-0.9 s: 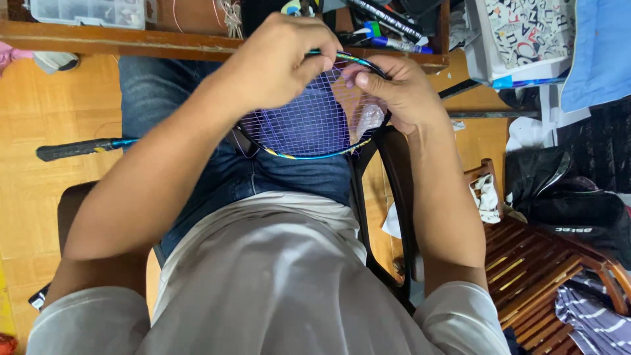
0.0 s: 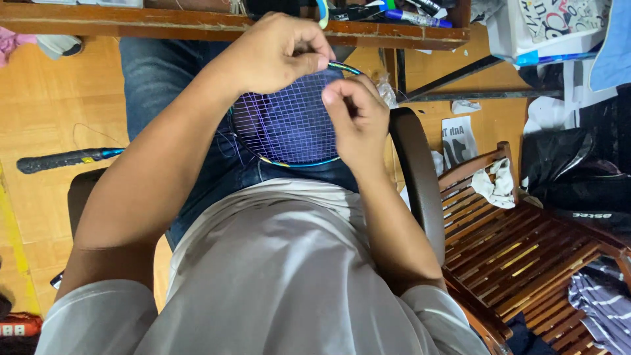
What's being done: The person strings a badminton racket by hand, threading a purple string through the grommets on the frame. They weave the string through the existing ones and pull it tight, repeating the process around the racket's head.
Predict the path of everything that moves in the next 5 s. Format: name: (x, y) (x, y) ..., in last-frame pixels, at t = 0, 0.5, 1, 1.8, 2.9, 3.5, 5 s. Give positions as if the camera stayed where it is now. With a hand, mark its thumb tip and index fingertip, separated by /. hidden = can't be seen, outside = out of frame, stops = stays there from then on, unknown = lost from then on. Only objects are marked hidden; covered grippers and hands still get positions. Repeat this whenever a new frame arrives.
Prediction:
blue and black badminton racket: (291, 116) (292, 120) (293, 120) (297, 118) (296, 126) (302, 132) hidden
purple racket string: (328, 87) (331, 89) (334, 87) (335, 81) (334, 87) (339, 78) (294, 13)
left hand: (324, 61)/(324, 55) (317, 56)/(328, 49) (317, 62)/(336, 36) (322, 60)/(338, 44) (327, 76)/(334, 66) (313, 40)/(318, 52) outside
right hand: (329, 89)/(331, 89) (331, 92)/(327, 103) (331, 90)/(331, 103) (332, 85)/(334, 94) (333, 91)/(340, 94) (344, 85)/(351, 80) outside/(613, 111)

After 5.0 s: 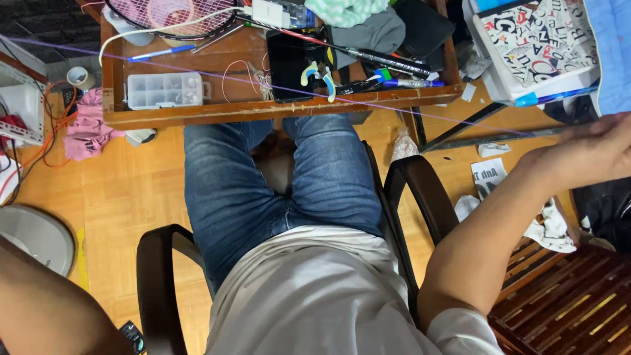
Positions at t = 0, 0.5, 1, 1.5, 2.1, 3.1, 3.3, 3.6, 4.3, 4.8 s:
blue and black badminton racket: hidden (164, 71) (251, 91) (240, 87) (237, 84) (239, 80) (243, 79) (244, 67) (251, 69) (249, 69)
purple racket string: (296, 91) (344, 93) (336, 102) (316, 92) (312, 92) (317, 87) (319, 85) (328, 76) stops
left hand: (19, 129)/outside (127, 124)/(119, 110) (196, 132)/(199, 124) (190, 131)/(193, 123) (188, 132)/(191, 122) (191, 128)/(192, 124) (193, 128)/(195, 122) (192, 114)/(191, 109) (198, 117)/(197, 112) (198, 122)/(187, 111)
right hand: (627, 123)/(603, 134) (423, 97)/(424, 91) (346, 109)/(342, 107) (328, 97)/(329, 96) (318, 96)/(318, 95) (323, 90)/(323, 88) (321, 90)/(321, 89) (338, 79)/(335, 77) (342, 77)/(338, 80) (334, 77)/(340, 79)

